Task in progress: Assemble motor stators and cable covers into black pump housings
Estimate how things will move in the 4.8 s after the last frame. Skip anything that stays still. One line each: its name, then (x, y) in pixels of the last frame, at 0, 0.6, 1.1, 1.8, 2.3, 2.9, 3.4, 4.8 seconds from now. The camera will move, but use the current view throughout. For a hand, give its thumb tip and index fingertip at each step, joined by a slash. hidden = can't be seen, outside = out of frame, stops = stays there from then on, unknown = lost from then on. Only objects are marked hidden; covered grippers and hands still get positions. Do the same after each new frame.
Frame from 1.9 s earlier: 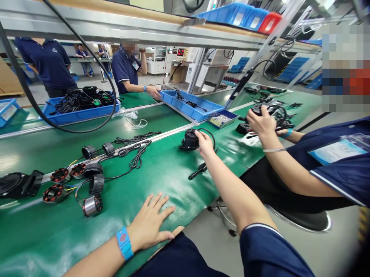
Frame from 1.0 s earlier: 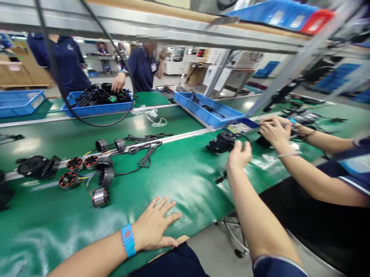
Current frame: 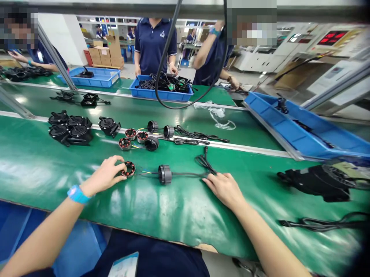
black pump housing: (109, 126) (113, 127) (108, 128) (148, 184) (151, 182) (149, 183) hidden (157, 197)
copper-wound motor stator: (128, 169) (127, 174) (133, 174) (159, 181) (158, 184) (154, 186) hidden (159, 195)
black round cover with cable: (165, 175) (161, 175) (152, 218) (152, 218) (152, 218) (152, 218) (152, 218) (179, 177)
left hand: (129, 177)/(127, 174) (109, 135)/(116, 123) (106, 127)/(111, 125) (140, 180)/(143, 173) (164, 199)/(149, 166) (164, 197)/(147, 166) unknown
right hand: (202, 179)/(207, 184) (171, 177)/(171, 184) (138, 184)/(133, 177) (159, 193)/(161, 188) (155, 193)/(160, 176) (152, 207)/(159, 178) (164, 223)/(171, 197) (171, 188)/(173, 160)

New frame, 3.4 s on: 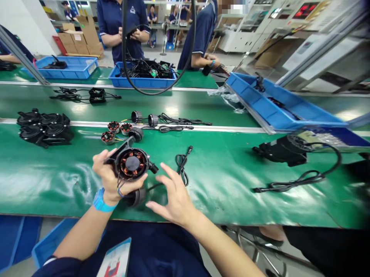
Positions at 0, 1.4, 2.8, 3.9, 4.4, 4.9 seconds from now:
black pump housing: hidden (142, 187) (133, 187) (223, 147) (233, 141) (222, 140)
black round cover with cable: (135, 197) (158, 165) (138, 176) (232, 141) (241, 135) (232, 135)
right hand: (147, 209)/(153, 185) (151, 176)/(152, 149) (145, 193)/(134, 172) (222, 143)/(235, 143) (241, 134)/(255, 140) unknown

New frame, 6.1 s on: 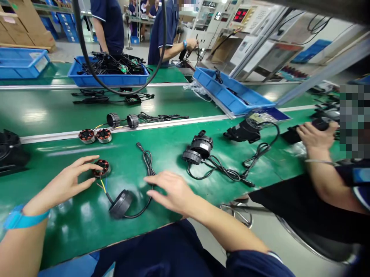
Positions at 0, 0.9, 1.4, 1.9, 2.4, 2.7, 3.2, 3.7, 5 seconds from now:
black pump housing: (202, 145) (209, 157) (193, 163) (190, 163) (192, 162) (183, 160) (237, 177) outside (334, 123)
black round cover with cable: (193, 157) (209, 172) (214, 165) (193, 157) (192, 154) (184, 152) (233, 164) outside (349, 114)
copper-wound motor stator: (101, 168) (109, 172) (115, 175) (115, 175) (115, 175) (115, 175) (115, 175) hidden hidden
left hand: (99, 176)/(103, 168) (190, 160)/(206, 150) (187, 176)/(186, 154) (186, 173)/(181, 153) (184, 171)/(180, 141) (182, 169)/(178, 142) (213, 179)/(212, 144) (179, 184)/(188, 161) unknown
right hand: (151, 194)/(146, 181) (190, 174)/(212, 158) (199, 174)/(200, 148) (187, 162)/(187, 142) (191, 155)/(185, 139) (204, 173)/(199, 143) (211, 180)/(231, 161) (351, 141)/outside (240, 153)/(245, 146)

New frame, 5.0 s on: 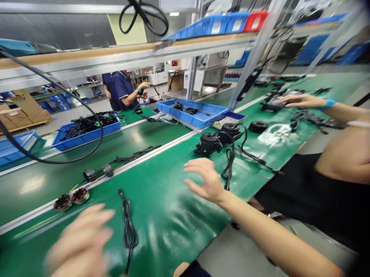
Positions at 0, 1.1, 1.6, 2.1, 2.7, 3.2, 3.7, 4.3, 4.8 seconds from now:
copper-wound motor stator: hidden (70, 243) (69, 245) outside (80, 255) (78, 263) (79, 260) (33, 262) (76, 266)
black round cover with cable: outside outside outside outside outside outside outside outside (115, 233)
black pump housing: hidden outside outside outside (88, 253) (84, 256) (82, 254) (39, 256) (79, 261)
right hand: (188, 177)/(187, 170) (73, 260)/(67, 232) (75, 261)/(65, 237) outside/(60, 264) (84, 276)/(85, 237) outside/(82, 245) outside/(82, 247) outside outside/(110, 204)

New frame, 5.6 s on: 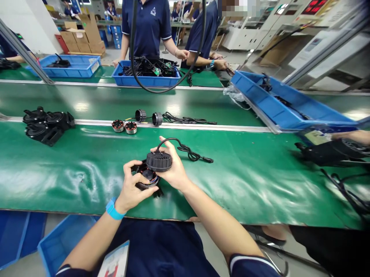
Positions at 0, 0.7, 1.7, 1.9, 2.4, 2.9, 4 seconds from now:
black round cover with cable: (159, 161) (144, 176) (145, 163) (218, 133) (278, 132) (280, 133) hidden
black pump housing: (147, 178) (136, 187) (156, 172) (230, 143) (279, 137) (278, 137) hidden
left hand: (155, 186)/(146, 184) (129, 181)/(129, 152) (159, 198)/(161, 159) (164, 190)/(169, 172) (165, 194)/(172, 177) (167, 194)/(173, 178) (132, 134)/(128, 131)
right hand: (151, 171)/(160, 138) (137, 192)/(142, 164) (160, 172)/(169, 152) (252, 138)/(254, 133) (308, 127)/(305, 128) (308, 133)/(308, 142) (174, 122)/(179, 116)

